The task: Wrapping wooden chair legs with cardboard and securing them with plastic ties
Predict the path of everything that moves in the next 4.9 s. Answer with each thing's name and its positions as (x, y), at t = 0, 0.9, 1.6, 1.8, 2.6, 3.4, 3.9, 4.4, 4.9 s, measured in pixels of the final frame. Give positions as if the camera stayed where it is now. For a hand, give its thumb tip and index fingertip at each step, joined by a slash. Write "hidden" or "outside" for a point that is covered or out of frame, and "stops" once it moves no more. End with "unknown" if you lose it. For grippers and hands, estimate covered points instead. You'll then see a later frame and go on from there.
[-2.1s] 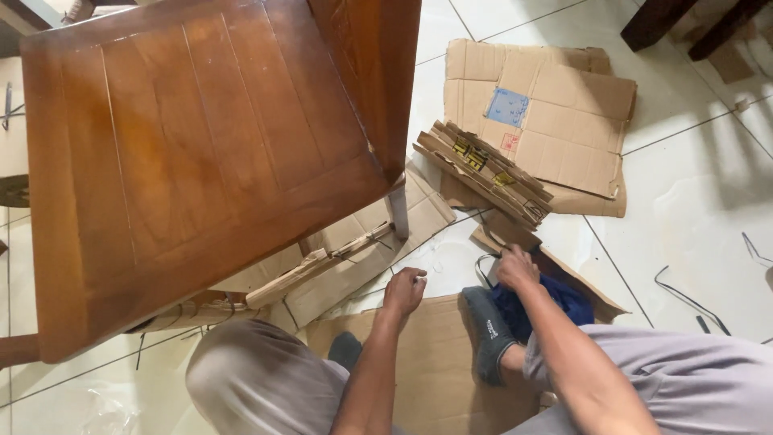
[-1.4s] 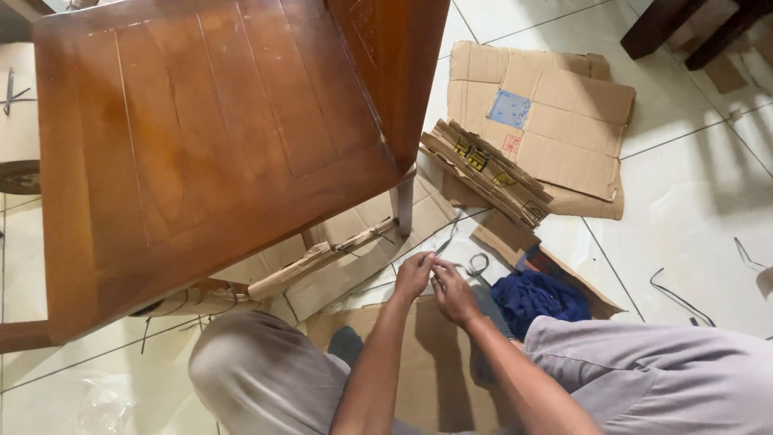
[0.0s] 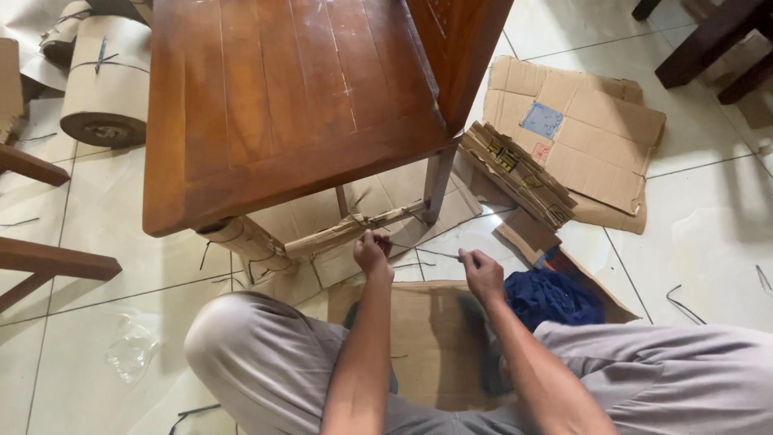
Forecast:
long black plastic tie: (429, 251) (369, 284) (406, 293) stops
short black plastic tie: hidden hidden (231, 297) (231, 297) (307, 271) (363, 265) (350, 270) (325, 266) (318, 271)
left hand: (369, 229)/(371, 234) (341, 291)/(342, 287) (260, 329)/(249, 321) (256, 318)/(246, 311) (311, 315)/(315, 310) (313, 283)/(315, 273) (306, 243)/(308, 223) (316, 242)/(309, 232) (316, 243)/(307, 235)
right hand: (461, 254)/(459, 261) (394, 300)/(399, 293) (311, 319)/(311, 317) (309, 320)/(307, 317) (296, 272)/(299, 279) (359, 264)/(357, 266) (347, 268)/(350, 262) (318, 240)/(318, 236) (322, 234)/(318, 236)

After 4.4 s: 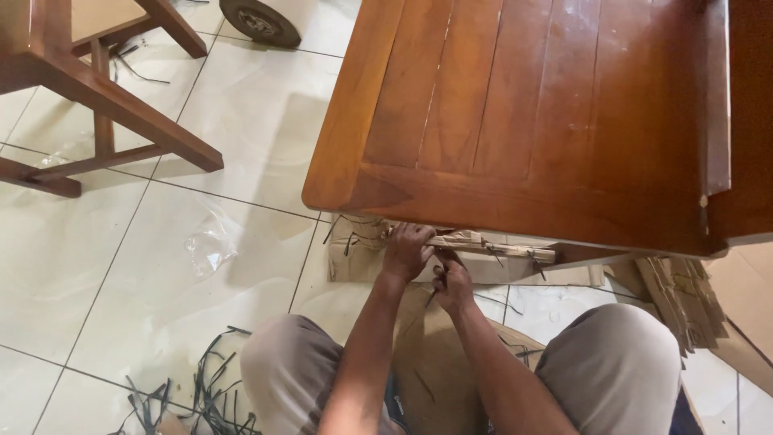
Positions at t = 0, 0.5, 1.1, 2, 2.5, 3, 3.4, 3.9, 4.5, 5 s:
short black plastic tie: (437, 280) (422, 278) (421, 277) (429, 279) (432, 280) (435, 255) (436, 251) (439, 250) (444, 243) (448, 242)
left hand: (432, 249)/(431, 237) (429, 247)/(423, 236) (429, 238)/(424, 231) (425, 235)/(424, 239) (430, 231)/(425, 239) (437, 227)/(432, 233) (440, 240)/(440, 234) (444, 238)/(448, 232) (450, 244)/(449, 238) (441, 242)/(444, 237)
right hand: (441, 251)/(440, 246) (441, 243)/(439, 245) (434, 255)/(438, 254) (443, 257)/(444, 252) (441, 258)/(442, 251) (439, 266)/(433, 270) (445, 266)/(439, 258) (441, 257)/(446, 262) (447, 245)/(445, 245) (451, 243)/(454, 242)

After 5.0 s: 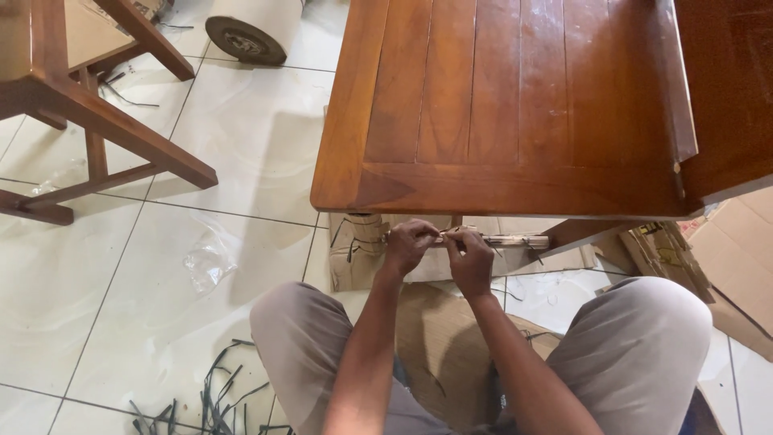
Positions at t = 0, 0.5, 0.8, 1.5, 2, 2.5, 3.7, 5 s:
right hand: (445, 237)/(447, 236) (436, 247)/(434, 247) (441, 238)/(441, 235) (440, 240)/(438, 234) (440, 236)/(437, 230) (438, 240)/(436, 234) (436, 265)/(432, 260) (438, 257)/(433, 238)

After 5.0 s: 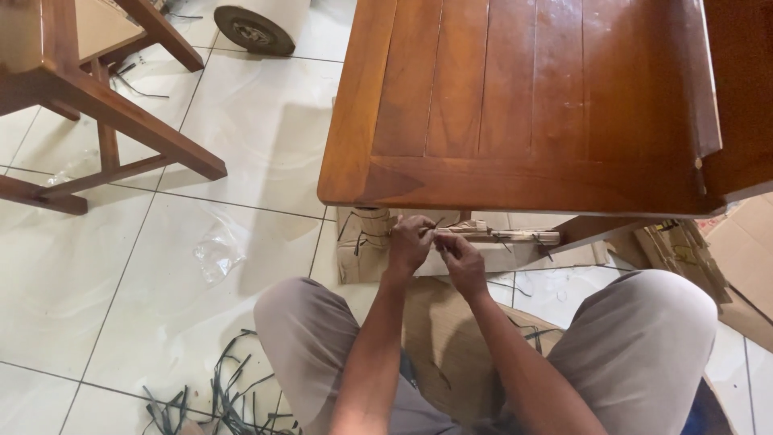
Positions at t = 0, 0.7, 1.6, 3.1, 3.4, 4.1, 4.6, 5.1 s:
short black plastic tie: (435, 232) (437, 234) (437, 233) (439, 241) (440, 245) (414, 207) stops
right hand: (442, 254)/(438, 235) (442, 237)/(436, 237) (439, 234)/(440, 234) (441, 248)/(444, 249) (442, 256)/(443, 256) (459, 273)/(458, 270) (558, 253)/(564, 248) (691, 197)/(669, 189)

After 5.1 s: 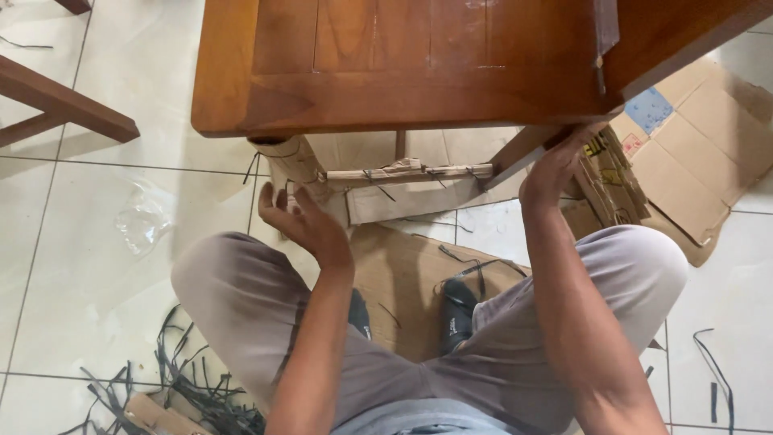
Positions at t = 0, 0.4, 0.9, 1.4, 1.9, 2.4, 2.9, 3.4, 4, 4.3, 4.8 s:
brown cardboard strip: hidden hidden hidden hidden hidden hidden (585, 188) (532, 198) (498, 187) (507, 197) (494, 200)
left hand: (303, 183)/(272, 180) (298, 155)/(257, 145) (252, 106)/(234, 94) (409, 137)/(420, 169) (468, 193)/(481, 206) (514, 233)/(512, 233) (499, 239)/(495, 240) (489, 239)/(487, 240) (505, 198)/(481, 174) (516, 205)/(502, 183) (501, 208)/(495, 204)
right hand: (590, 108)/(579, 108) (591, 116)/(585, 98) (517, 129)/(499, 101) (491, 126)/(481, 122) (489, 153)/(482, 142) (570, 223)/(578, 217) (602, 250)/(608, 239) (578, 247)/(583, 239) (507, 269)/(502, 261) (506, 262)/(503, 258) (493, 227)/(504, 202)

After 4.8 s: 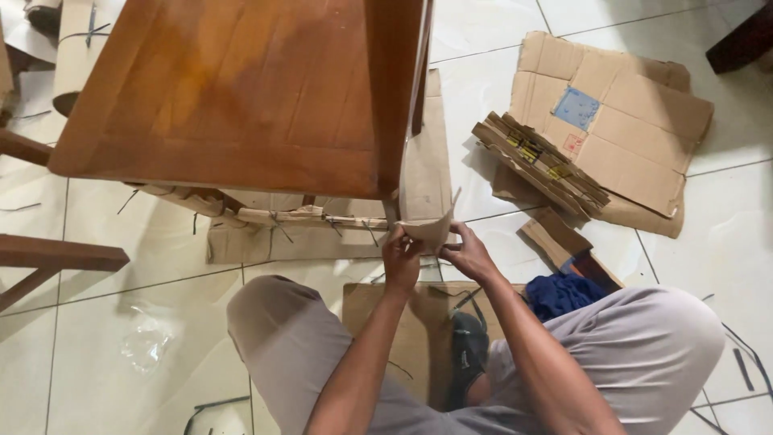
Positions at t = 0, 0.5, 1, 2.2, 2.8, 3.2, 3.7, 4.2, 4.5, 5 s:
brown cardboard strip: (428, 230) (396, 220) (399, 219) (399, 210) (393, 213) (394, 212) (394, 216) (381, 223) (381, 222) (381, 229)
left hand: (430, 236)/(424, 234) (395, 228)/(371, 209) (426, 214)/(397, 194) (398, 202)/(402, 199) (401, 203)/(396, 200) (410, 209)/(398, 205) (415, 213)/(394, 208) (363, 208)/(368, 199) (356, 209)/(373, 198) (390, 247)/(365, 209)
right hand: (438, 254)/(445, 227) (400, 239)/(411, 212) (400, 245)/(406, 218) (372, 212)/(388, 177) (364, 213)/(379, 183) (367, 214)/(383, 185) (364, 216)/(382, 192) (361, 231)/(377, 188) (362, 237)/(376, 197) (363, 250)/(397, 188)

